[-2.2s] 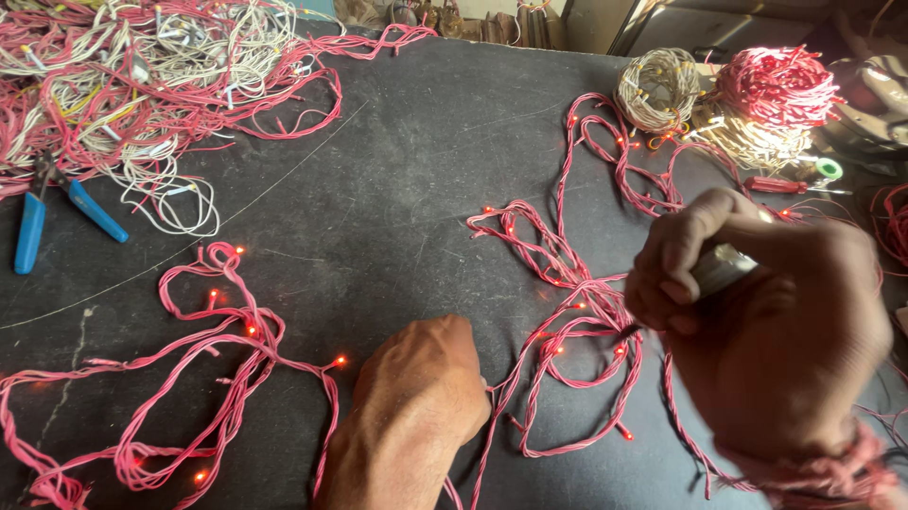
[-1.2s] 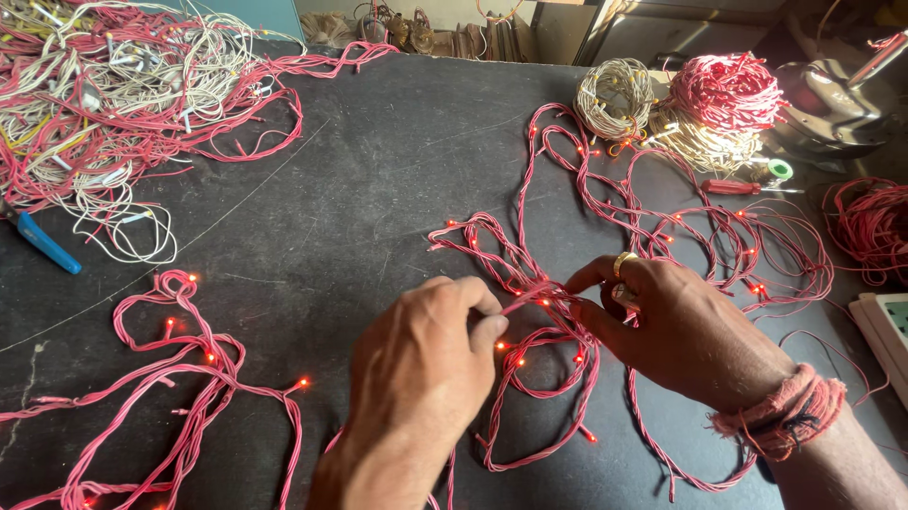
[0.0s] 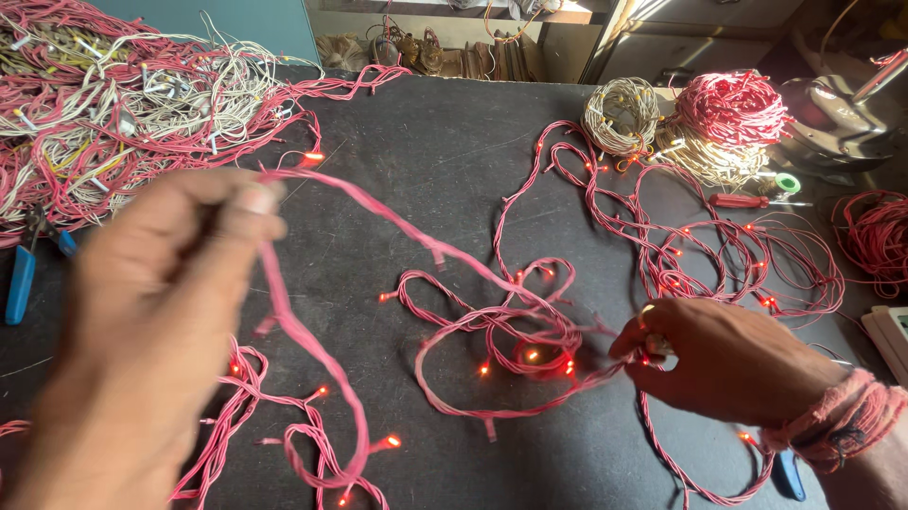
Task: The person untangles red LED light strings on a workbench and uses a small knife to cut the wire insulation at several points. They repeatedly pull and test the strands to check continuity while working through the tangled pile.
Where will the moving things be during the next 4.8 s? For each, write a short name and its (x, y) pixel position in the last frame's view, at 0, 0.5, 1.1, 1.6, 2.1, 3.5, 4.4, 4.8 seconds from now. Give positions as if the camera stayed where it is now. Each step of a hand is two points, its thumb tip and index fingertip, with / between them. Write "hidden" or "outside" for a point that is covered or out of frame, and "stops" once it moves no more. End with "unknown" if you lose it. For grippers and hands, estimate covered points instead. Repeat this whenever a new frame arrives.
red LED light string: (497, 312) (484, 298) (447, 315) (429, 319) (455, 264) (535, 344) (469, 325) (452, 372)
small knife-like tool with dark tip: (655, 347) (663, 309) (596, 330) hidden hidden (594, 338) (570, 365) (557, 380)
left hand: (258, 204)/(267, 204) (156, 219)/(184, 212) (33, 236)/(69, 237) (55, 231)/(92, 248) (196, 306)/(202, 299) (508, 344)/(508, 324) (404, 416)/(400, 406) (398, 402)/(397, 389)
right hand: (624, 371)/(619, 352) (608, 331)/(618, 317) (544, 343)/(538, 306) (525, 343)/(513, 329) (645, 252)/(645, 234) (563, 356)/(532, 324) (613, 319)/(606, 262) (511, 437)/(490, 362)

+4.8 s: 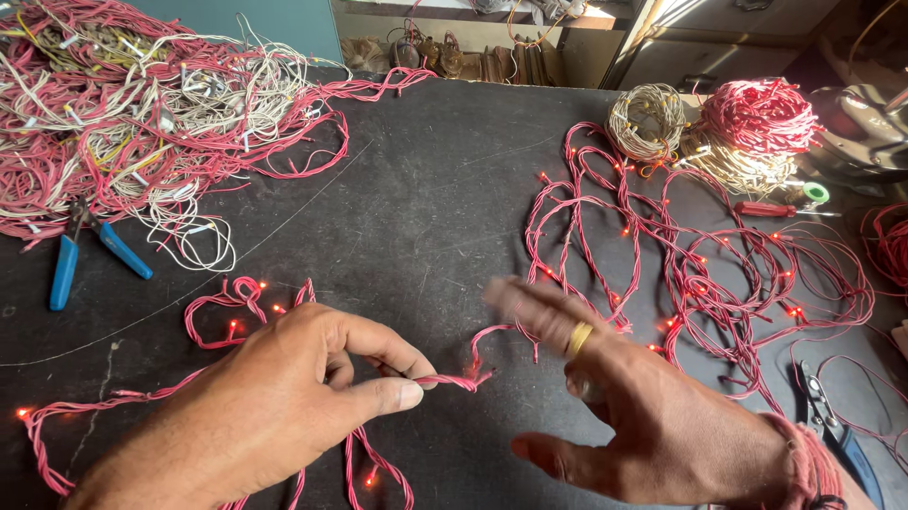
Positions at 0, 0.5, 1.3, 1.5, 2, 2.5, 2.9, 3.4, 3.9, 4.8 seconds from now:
red LED light string: (475, 371) (472, 375) (512, 328) (510, 331) (514, 329) (513, 330) (511, 328) (504, 347) (521, 407) (530, 396)
small knife-like tool with dark tip: (582, 382) (589, 382) (604, 369) (618, 358) (597, 359) (615, 361) (614, 357) (577, 367) (584, 356) (596, 336)
left hand: (422, 398)/(420, 386) (418, 401)/(421, 387) (499, 366)/(491, 349) (491, 356)/(479, 355) (495, 352)/(489, 350) (493, 359)/(489, 347) (492, 354)/(483, 340) (474, 348)/(472, 350) (485, 404)/(479, 392) (478, 393)/(482, 389)
right hand: (535, 438)/(515, 363) (524, 424)/(518, 369) (531, 379)/(522, 341) (542, 374)/(551, 344) (543, 385)/(543, 324) (542, 378)/(561, 386) (540, 367)/(545, 344) (517, 385)/(506, 347) (557, 407)/(552, 391) (570, 351)/(565, 354)

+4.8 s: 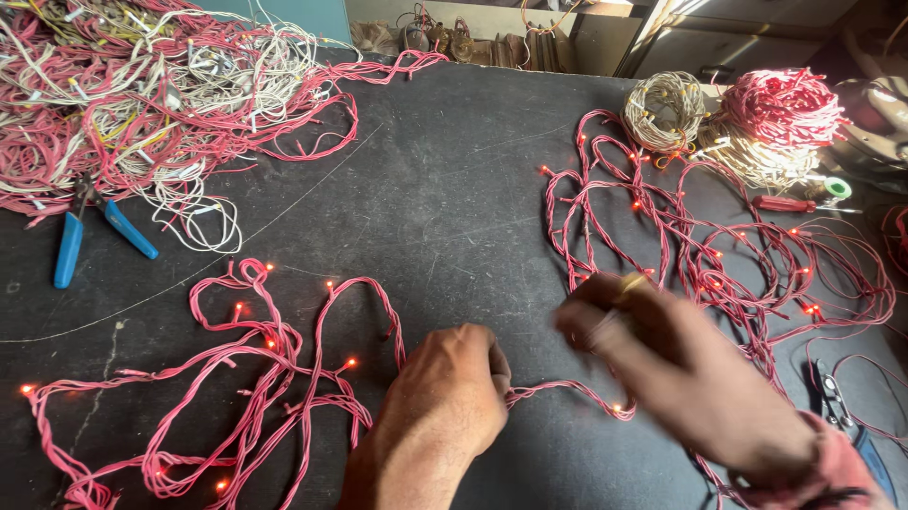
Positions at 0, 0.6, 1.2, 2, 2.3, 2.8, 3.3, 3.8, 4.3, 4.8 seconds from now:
small knife-like tool with dark tip: (607, 329) (605, 355) (600, 353) stops
right hand: (580, 344)/(575, 347) (690, 316)/(637, 361) (679, 323)/(630, 357) (672, 319)/(623, 353) (665, 313)/(611, 344) (670, 317)/(619, 350) (670, 316)/(621, 351) (668, 318)/(617, 354) (663, 317)/(616, 351) (673, 319)/(621, 353)

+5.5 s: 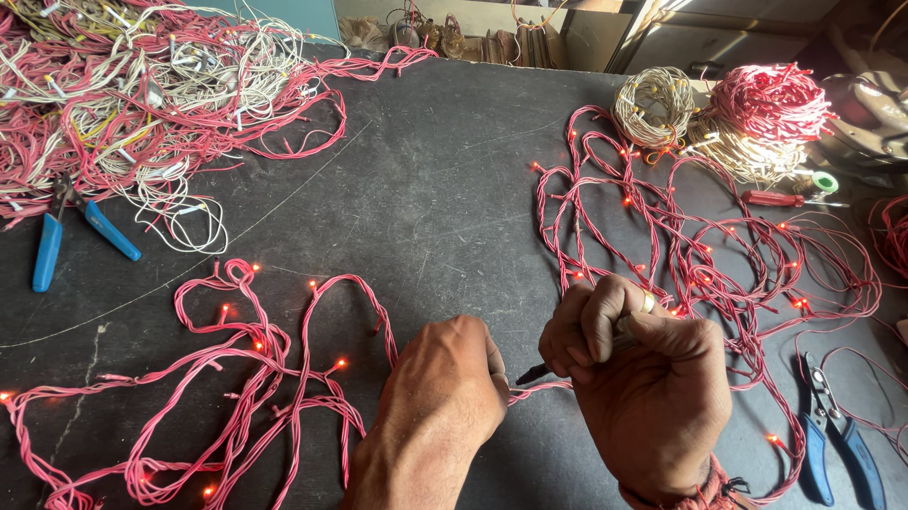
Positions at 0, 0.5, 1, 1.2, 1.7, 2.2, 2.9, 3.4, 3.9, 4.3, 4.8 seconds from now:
red LED light string: (528, 391) (528, 391) (527, 391) (529, 389) (537, 390) (565, 399) (522, 353) (500, 363) (499, 359) (506, 360) (490, 367)
small knife-like tool with dark tip: (585, 350) (586, 350) (583, 350) (606, 339) (692, 325) (678, 326) (724, 294) (576, 357) (572, 359) (570, 362) (605, 332)
left hand: (480, 374)/(477, 375) (479, 375)/(477, 377) (479, 379)/(479, 382) (482, 382)/(480, 383) (486, 381)/(479, 373) (534, 384)/(526, 362) (375, 440)/(367, 416) (355, 456)/(347, 417) (489, 381)/(464, 371) (494, 368)/(482, 337) (442, 419)/(433, 419)
right hand: (657, 314)/(609, 354) (658, 315)/(610, 354) (654, 308)/(595, 342) (697, 295)/(626, 329) (631, 348)/(637, 344) (631, 348)/(630, 334) (663, 305)/(670, 305) (527, 373)/(523, 346) (527, 371)/(515, 346) (528, 377)/(524, 361) (557, 335)/(554, 316)

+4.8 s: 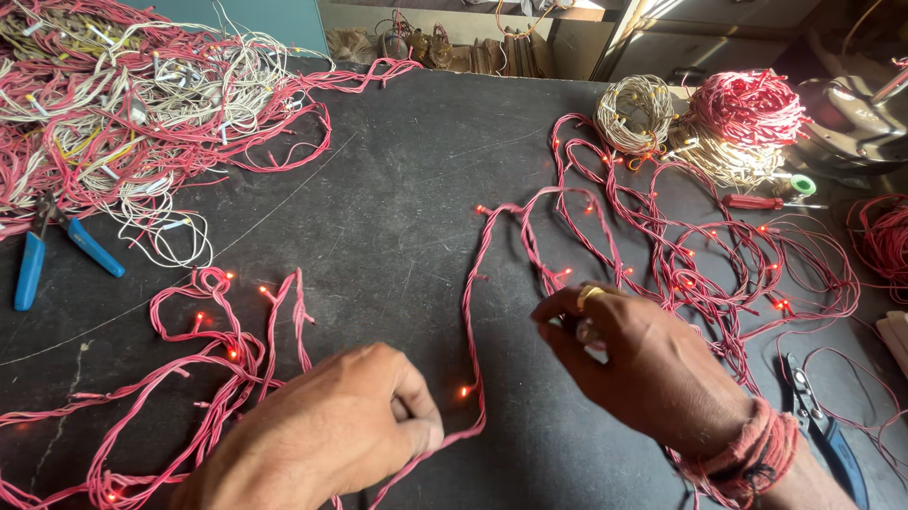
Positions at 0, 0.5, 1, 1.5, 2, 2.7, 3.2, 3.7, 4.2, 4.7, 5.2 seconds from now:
red LED light string: (477, 375) (466, 328) (483, 339) (473, 397) (459, 406) (488, 411) (504, 393) (505, 388) stops
small knife-like tool with dark tip: (590, 337) (589, 342) (605, 319) (542, 387) (518, 407) (549, 384) (568, 332) (572, 357) (569, 356) stops
left hand: (429, 428)/(421, 429) (476, 359)/(426, 350) (443, 441)/(440, 424) (402, 436)/(404, 421) (434, 447)/(426, 411) (471, 400)/(457, 389) (464, 398)/(450, 386) (462, 398)/(443, 385) stops
right hand: (543, 342)/(540, 323) (548, 349)/(555, 327) (574, 331)/(573, 304) (506, 397)/(492, 386) (496, 410)/(470, 404) (518, 406)/(511, 397) (545, 349)/(543, 350) (654, 311)/(604, 348) (647, 315)/(599, 350) (641, 315)/(596, 354) (636, 312)/(593, 350)

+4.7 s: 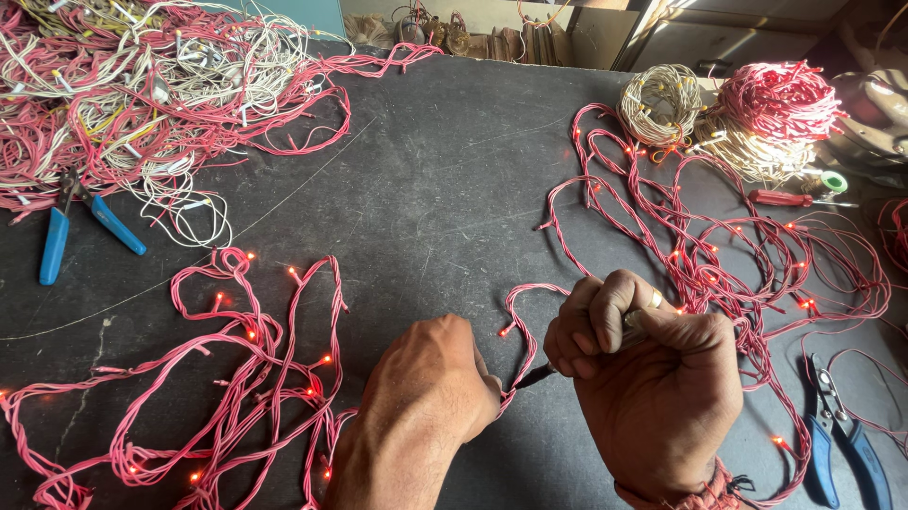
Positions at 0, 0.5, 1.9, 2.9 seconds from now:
red LED light string: (519, 377) (519, 377) (521, 351) (525, 332)
small knife-like tool with dark tip: (587, 348) (585, 349) (692, 312) (597, 337)
left hand: (474, 391)/(453, 376) (477, 388)/(454, 376) (493, 367)/(461, 365) (515, 332)/(504, 296)
right hand: (668, 308)/(618, 347) (661, 306)/(615, 343) (631, 334)/(665, 338) (560, 345)/(549, 326)

